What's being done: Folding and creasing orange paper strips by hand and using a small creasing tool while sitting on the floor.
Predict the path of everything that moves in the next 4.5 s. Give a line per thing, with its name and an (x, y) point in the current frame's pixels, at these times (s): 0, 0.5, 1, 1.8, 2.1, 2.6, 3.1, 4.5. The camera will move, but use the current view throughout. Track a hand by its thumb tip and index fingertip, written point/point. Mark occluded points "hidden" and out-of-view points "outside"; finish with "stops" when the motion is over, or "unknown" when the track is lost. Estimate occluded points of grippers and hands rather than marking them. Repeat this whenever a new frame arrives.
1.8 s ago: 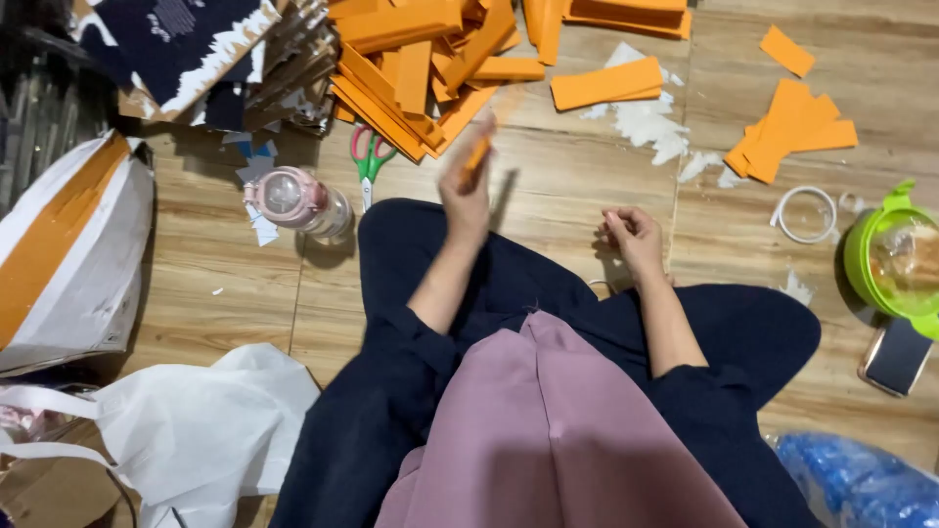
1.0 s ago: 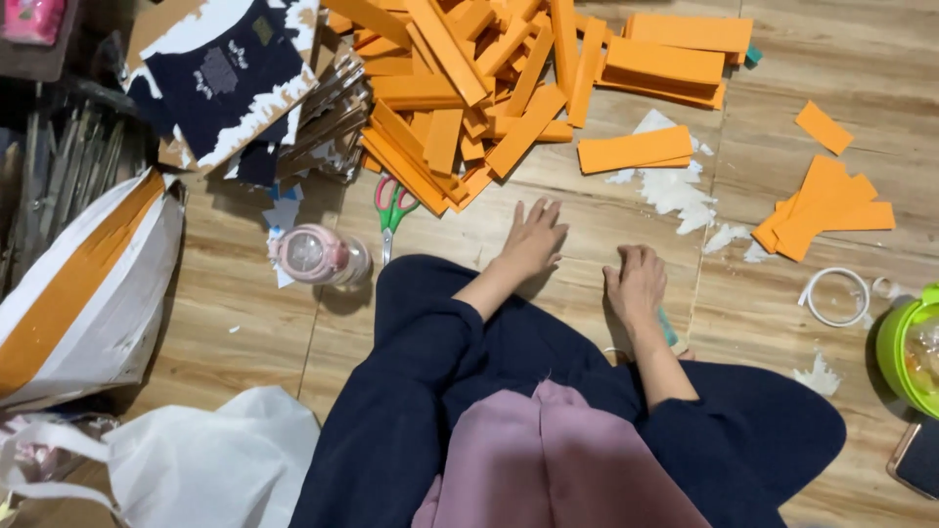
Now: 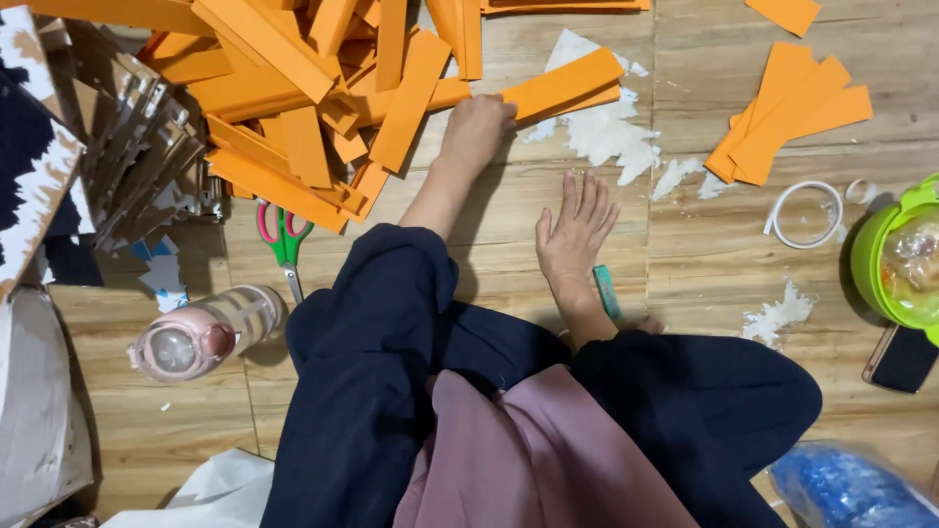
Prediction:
orange paper strip: (559, 85) (559, 88) (562, 82) (531, 215) (526, 237) (506, 250) (509, 247) (461, 257)
left hand: (507, 122)/(503, 123) (503, 130)/(505, 124) (506, 119)/(507, 112) (473, 228)/(474, 222) (473, 269)/(474, 262) (462, 272)/(424, 220) (462, 255)/(464, 252) (504, 268)/(489, 251)
right hand: (545, 215)/(571, 173) (544, 215)/(570, 173) (543, 215)/(571, 175) (628, 196)/(577, 206) (582, 232)/(581, 221) (558, 261)/(564, 250) (545, 259)/(549, 250) (506, 266)/(505, 264)

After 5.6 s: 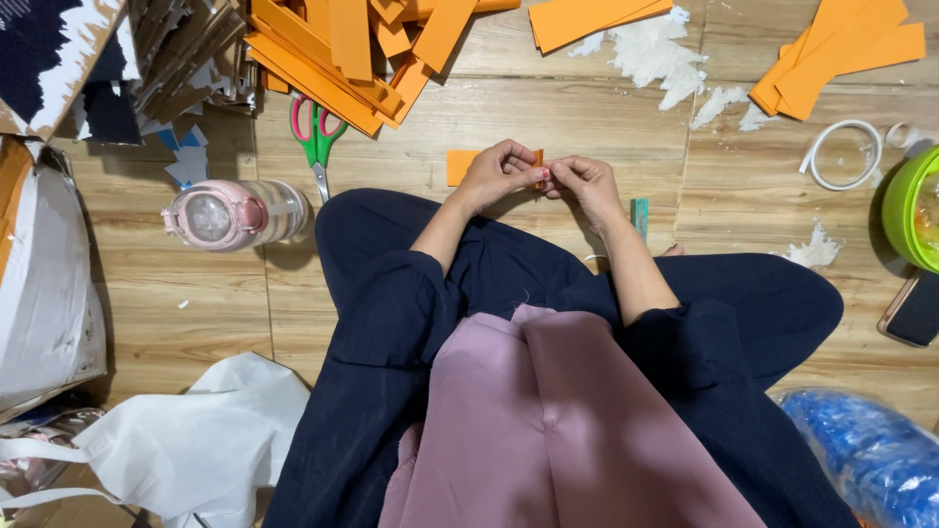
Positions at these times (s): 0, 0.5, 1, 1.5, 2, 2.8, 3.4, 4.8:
orange paper strip: (499, 167) (498, 166) (465, 145) (521, 157) (568, 149) (560, 143) (552, 168) (563, 166)
orange paper strip: (496, 167) (495, 166) (571, 76) outside outside outside outside hidden
left hand: (544, 177)/(532, 162) (541, 175)/(531, 161) (450, 157)/(439, 143) (566, 219)/(557, 191) (519, 157)/(502, 110) (512, 156)/(516, 150) (536, 173)/(534, 170) (521, 178)/(516, 182)
right hand: (554, 164)/(549, 166) (551, 163)/(548, 163) (638, 66)/(636, 66) (550, 197)/(553, 179) (607, 158)/(610, 144) (560, 185)/(573, 141) (565, 170)/(563, 168) (554, 176)/(561, 180)

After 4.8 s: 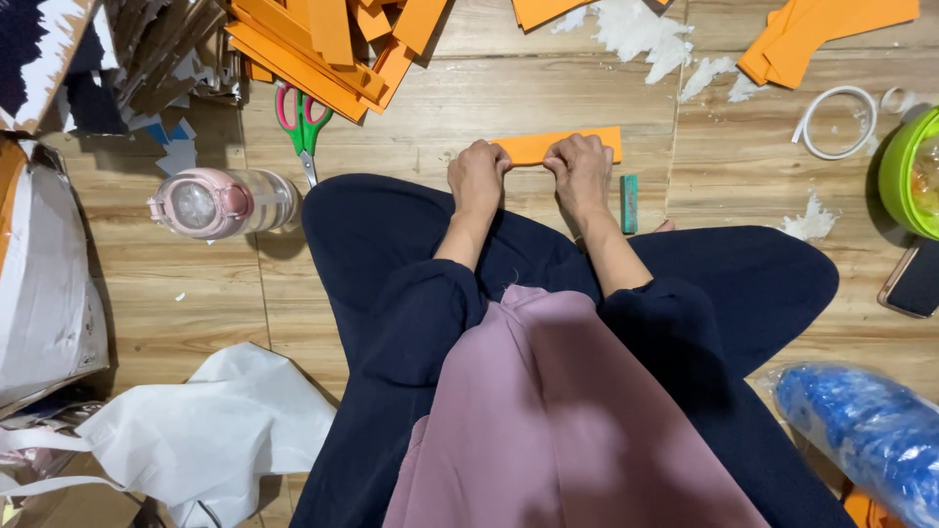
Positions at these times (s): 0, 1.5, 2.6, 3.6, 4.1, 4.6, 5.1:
left hand: (509, 162)/(505, 167) (540, 158)/(539, 153) (565, 153)/(557, 154) (578, 149)/(552, 144) (578, 149)/(551, 145) (577, 151)/(553, 145) (532, 162)/(517, 155)
right hand: (542, 159)/(550, 163) (555, 147)/(560, 151) (572, 154)/(579, 152) (603, 144)/(614, 144) (610, 144)/(616, 144) (619, 134)/(618, 127) (567, 205)/(599, 151)

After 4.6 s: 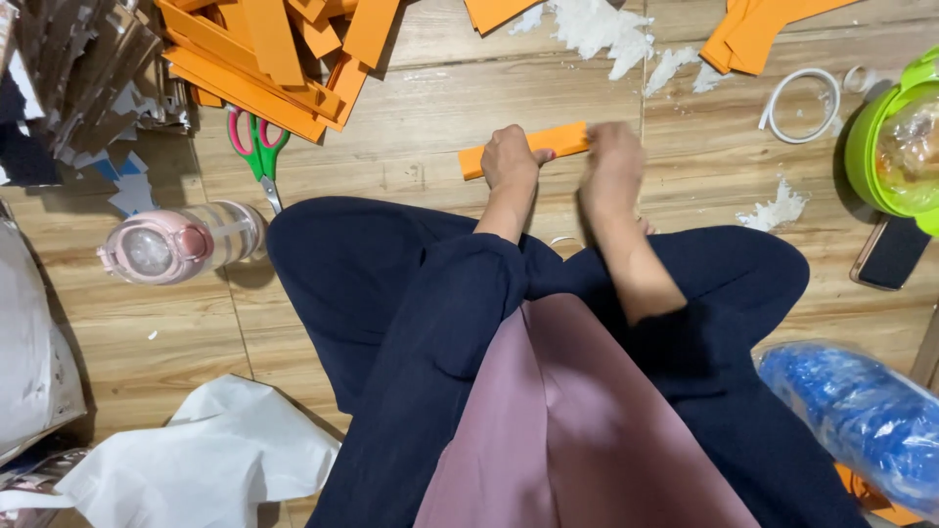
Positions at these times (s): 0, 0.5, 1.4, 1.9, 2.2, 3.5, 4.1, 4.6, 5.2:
orange paper strip: (525, 148) (524, 153) (520, 180) (490, 149) stops
small teal creasing tool: (600, 204) (600, 204) (600, 204) (600, 204) (600, 204) (506, 191) (491, 72) (502, 158) (522, 226)
left hand: (548, 157)/(523, 152) (503, 170)/(487, 164) (489, 185)/(481, 185) (504, 167)/(503, 119) (511, 174)/(509, 120) (503, 211)/(484, 111) (505, 211)/(479, 110) (502, 207)/(481, 108) (490, 215)/(481, 108)
right hand: (587, 142)/(587, 134) (541, 213)/(570, 156) (554, 192)/(565, 182) (519, 198)/(523, 184) (524, 192)/(536, 187) (510, 199)/(507, 181) (500, 79)/(495, 58) (511, 163)/(506, 158) (528, 238)/(527, 224)

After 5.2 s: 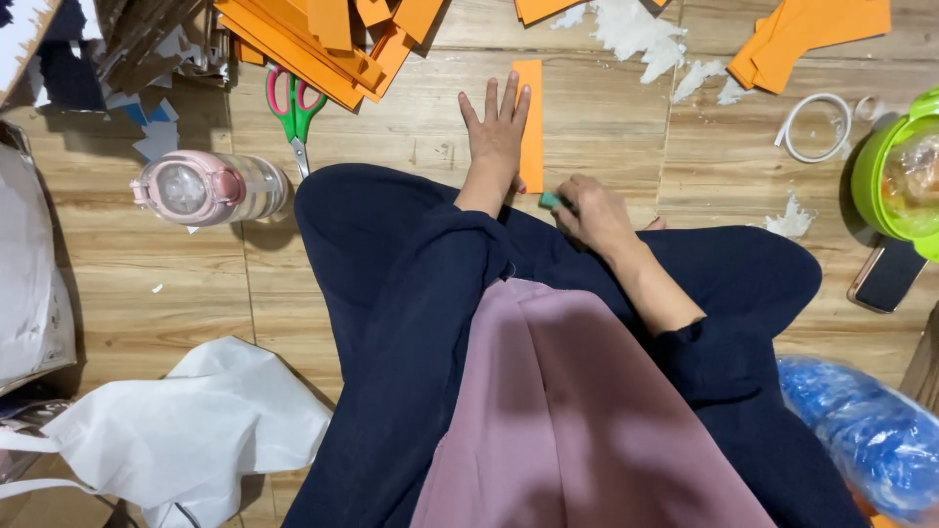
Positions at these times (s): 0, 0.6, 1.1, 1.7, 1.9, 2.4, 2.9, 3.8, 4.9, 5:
orange paper strip: (528, 126) (532, 126) (530, 127) (531, 124) (528, 125) (532, 122) (535, 113) (515, 128) outside outside
small teal creasing tool: (552, 202) (546, 112) (542, 37) (538, 171) (536, 206) (543, 181) (543, 110) (604, 89) (656, 175) (656, 175)
left hand: (519, 191)/(523, 85) (524, 186)/(526, 81) (518, 183)/(522, 80) (514, 157)/(522, 84) (517, 133)/(519, 88) (520, 183)/(518, 89) (520, 171)/(520, 79) (536, 185)/(505, 116) outside outside
right hand: (560, 212)/(561, 198) (556, 122)/(557, 109) (548, 43)/(554, 39) (548, 173)/(549, 168) (551, 207)/(551, 201) (550, 188)/(552, 179) (551, 119)/(552, 108) (601, 101)/(615, 91) (589, 166)/(589, 129) (585, 158)/(584, 124)

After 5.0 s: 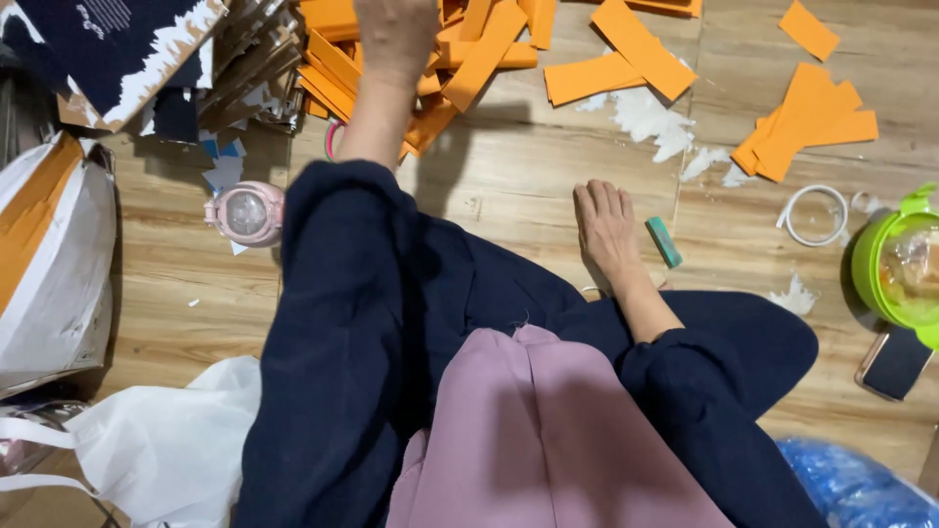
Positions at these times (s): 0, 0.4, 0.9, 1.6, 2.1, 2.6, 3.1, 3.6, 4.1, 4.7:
orange paper strip: (482, 11) outside stops
orange paper strip: (643, 48) (643, 48) (643, 48) (643, 48) (643, 48) (643, 48) (643, 48) (643, 48) (612, 48) (581, 67)
left hand: (452, 17)/outside (511, 58)/(522, 25) (579, 96)/(579, 61) (564, 74)/(567, 73) (565, 73)/(569, 70) (566, 72)/(573, 72) (562, 75)/(575, 71) (567, 75)/(577, 63) (596, 85)/(635, 33) (570, 79)/(573, 77)
right hand: (580, 214)/(580, 184) (531, 180)/(549, 142) (527, 191)/(537, 152) (526, 192)/(540, 152) (525, 192)/(541, 153) (527, 189)/(541, 152) (526, 186)/(542, 150) (526, 188)/(541, 152) (530, 189)/(546, 163) (524, 186)/(539, 150)

